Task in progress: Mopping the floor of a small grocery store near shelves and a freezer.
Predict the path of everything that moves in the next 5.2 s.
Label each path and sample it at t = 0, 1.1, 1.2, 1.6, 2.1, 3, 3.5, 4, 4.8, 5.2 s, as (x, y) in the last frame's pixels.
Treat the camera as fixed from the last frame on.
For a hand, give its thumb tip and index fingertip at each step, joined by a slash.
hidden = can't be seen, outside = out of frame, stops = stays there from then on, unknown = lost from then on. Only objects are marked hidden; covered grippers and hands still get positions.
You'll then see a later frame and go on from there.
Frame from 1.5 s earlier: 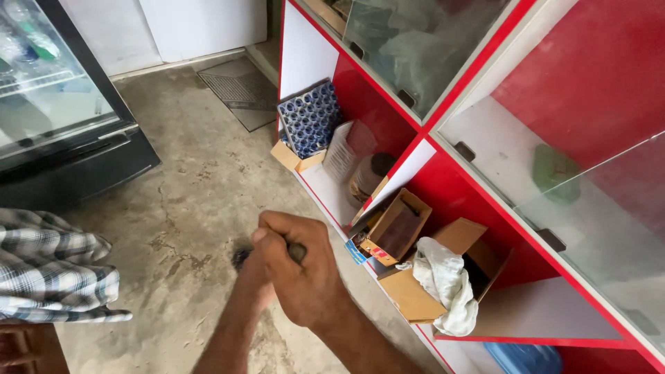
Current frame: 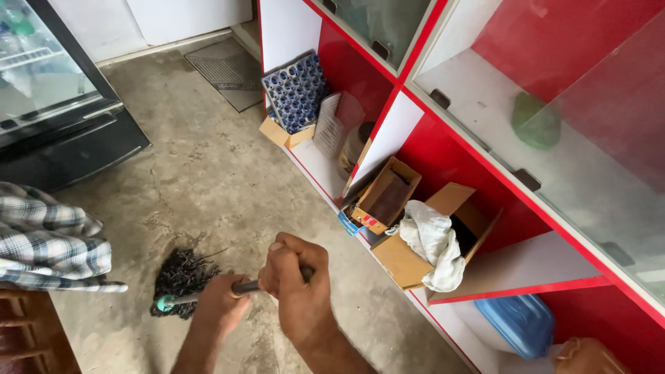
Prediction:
string mop with dark handle: (237, 288) (316, 237) (314, 238) (284, 228) (327, 262) (305, 270) (302, 262) (301, 276) (339, 332) (361, 309)
left hand: (252, 284)/(252, 286) (333, 249)/(327, 252) (330, 246)/(323, 249) (313, 234)/(302, 242) (363, 239)/(358, 243) (328, 259)/(326, 265) (321, 254)/(320, 260) (316, 248)/(328, 245) (344, 270)/(341, 295) (378, 306)/(364, 308)
right hand: (278, 241)/(285, 269) (351, 238)/(356, 263) (346, 235)/(353, 264) (318, 185)/(322, 220) (325, 229)/(338, 264) (347, 257)/(348, 293) (348, 246)/(351, 282) (319, 267)/(325, 296) (338, 331)/(339, 364) (420, 335)/(404, 356)

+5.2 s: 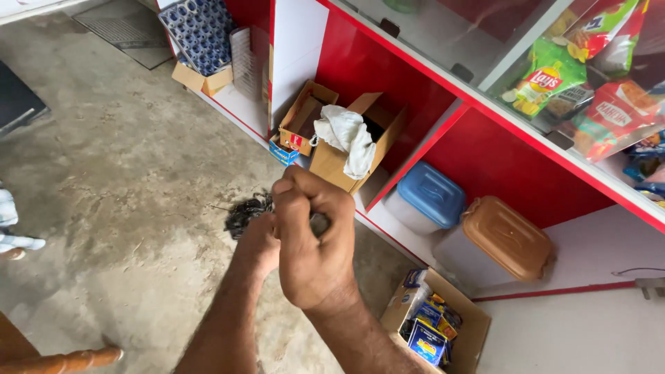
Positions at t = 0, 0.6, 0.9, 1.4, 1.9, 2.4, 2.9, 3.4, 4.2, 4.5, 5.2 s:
string mop with dark handle: (268, 220) (239, 247) (304, 238) (263, 243) (286, 233) (329, 234) (325, 234) (332, 229) (308, 226) (303, 227) (299, 225)
left hand: (299, 230)/(289, 238) (259, 239)/(258, 246) (319, 204)/(326, 214) (279, 240)/(269, 251) (312, 223)/(309, 232) (351, 229)/(344, 231) (352, 224)/(343, 232) (344, 220)/(341, 223) (343, 218)/(337, 224) (332, 211)/(333, 218) (337, 212)/(339, 218)
right hand: (285, 188)/(280, 213) (282, 185)/(281, 222) (277, 204)/(289, 233) (315, 161)/(312, 193) (312, 170)/(306, 217) (373, 197)/(364, 226) (357, 190)/(350, 223) (374, 196)/(369, 223) (345, 206)/(346, 236) (328, 196)/(327, 225) (322, 197)/(325, 229)

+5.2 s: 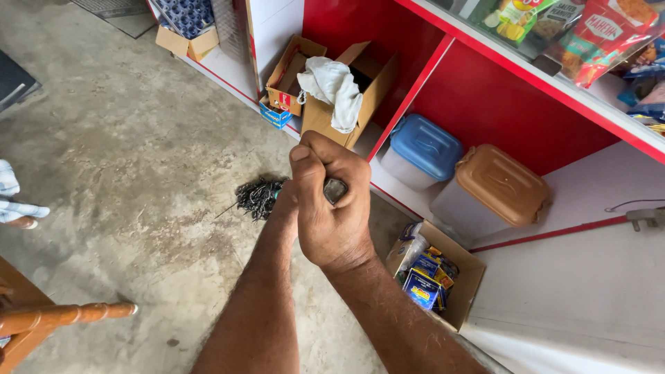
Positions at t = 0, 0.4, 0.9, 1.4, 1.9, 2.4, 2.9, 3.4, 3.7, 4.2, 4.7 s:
string mop with dark handle: (288, 192) (283, 188) (298, 177) (289, 111) (312, 123) (406, 167) (403, 175) (407, 197) (423, 218) (366, 231) (450, 259)
left hand: (328, 180)/(331, 187) (323, 175)/(328, 179) (320, 182)/(310, 182) (300, 127)/(295, 128) (322, 135)/(309, 138) (423, 180)/(412, 184) (398, 185)/(387, 189) (409, 203)/(398, 207) (432, 226)/(413, 227) (359, 231)/(349, 235) (452, 258)/(434, 259)
right hand: (302, 153)/(309, 188) (289, 150)/(301, 187) (336, 164)/(325, 199) (330, 73)/(317, 104) (351, 93)/(341, 119) (442, 92)/(435, 130) (475, 107)/(473, 140) (487, 134)/(481, 171) (485, 148)/(472, 186) (466, 183)/(459, 205) (524, 216)/(509, 242)

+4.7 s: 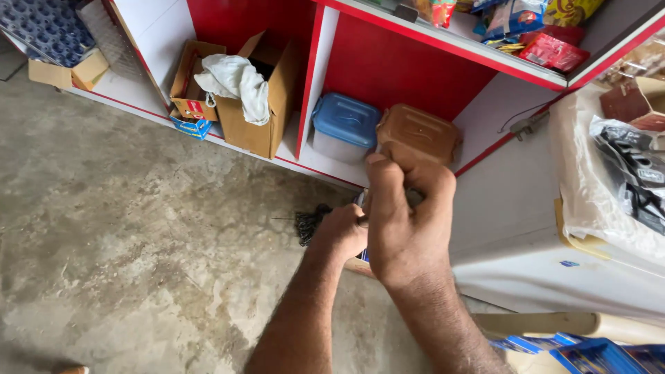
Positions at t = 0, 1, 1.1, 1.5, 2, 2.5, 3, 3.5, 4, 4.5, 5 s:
string mop with dark handle: (359, 220) (272, 234) (266, 236) (233, 238) (173, 244) (201, 237) (224, 226) (120, 301) (133, 308) (105, 289) (45, 305)
left hand: (380, 220)/(368, 225) (289, 232)/(280, 240) (289, 234)/(276, 243) (261, 234)/(257, 237) (238, 212)/(252, 218) (252, 226)/(245, 237) (254, 223)/(256, 227) (171, 281)/(169, 288) (179, 287)/(177, 295) (165, 267)/(168, 277) (144, 269)/(143, 274)
right hand: (377, 157)/(369, 187) (311, 173)/(314, 216) (303, 179)/(305, 225) (244, 168)/(244, 230) (134, 209)/(169, 261) (158, 171)/(177, 223) (223, 152)/(239, 213) (49, 299)/(79, 349) (83, 303)/(117, 350) (32, 274)/(72, 311) (22, 312)/(13, 307)

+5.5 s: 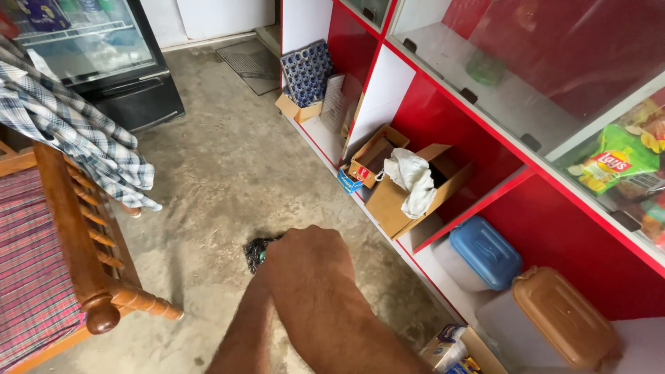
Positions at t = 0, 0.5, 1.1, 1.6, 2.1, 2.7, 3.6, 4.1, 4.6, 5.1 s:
string mop with dark handle: (272, 253) (312, 259) (232, 252) (219, 229) (212, 230) (235, 239) (260, 299) (263, 327) (225, 359) outside
left hand: (322, 261)/(316, 257) (331, 262)/(324, 266) (268, 279)/(261, 272) (262, 234)/(255, 241) (264, 234)/(252, 239) (256, 235)/(256, 236) (285, 274)/(281, 277) (288, 296)/(281, 308) (249, 332)/(238, 340) outside
right hand: (329, 267)/(327, 262) (352, 273)/(351, 268) (286, 288)/(285, 284) (268, 245)/(273, 252) (257, 238)/(267, 237) (212, 194)/(224, 232) (220, 251)/(249, 300) (217, 266)/(252, 320) (163, 302)/(208, 353) outside

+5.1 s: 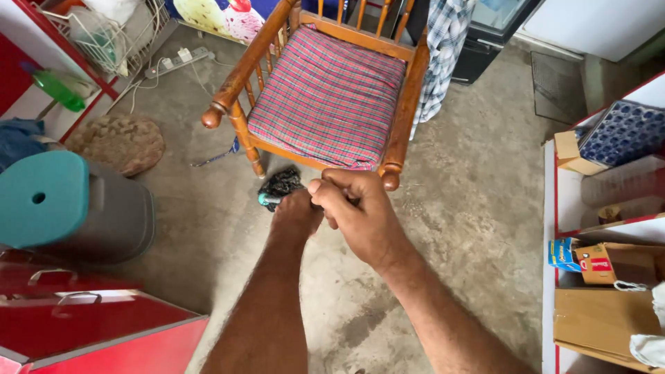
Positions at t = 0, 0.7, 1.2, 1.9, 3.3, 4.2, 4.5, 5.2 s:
string mop with dark handle: (306, 193) (287, 189) (215, 181) (148, 133) (113, 22) outside outside outside
left hand: (327, 203)/(320, 205) (300, 196)/(297, 192) (253, 188)/(239, 190) (213, 134)/(207, 135) (142, 47)/(160, 48) (166, 27)/(153, 31) (160, 24)/(155, 28) (171, 38)/(167, 36)
right hand: (319, 184)/(325, 209) (279, 133)/(301, 170) (184, 146)/(213, 173) (95, 95)/(129, 115) outside outside outside outside

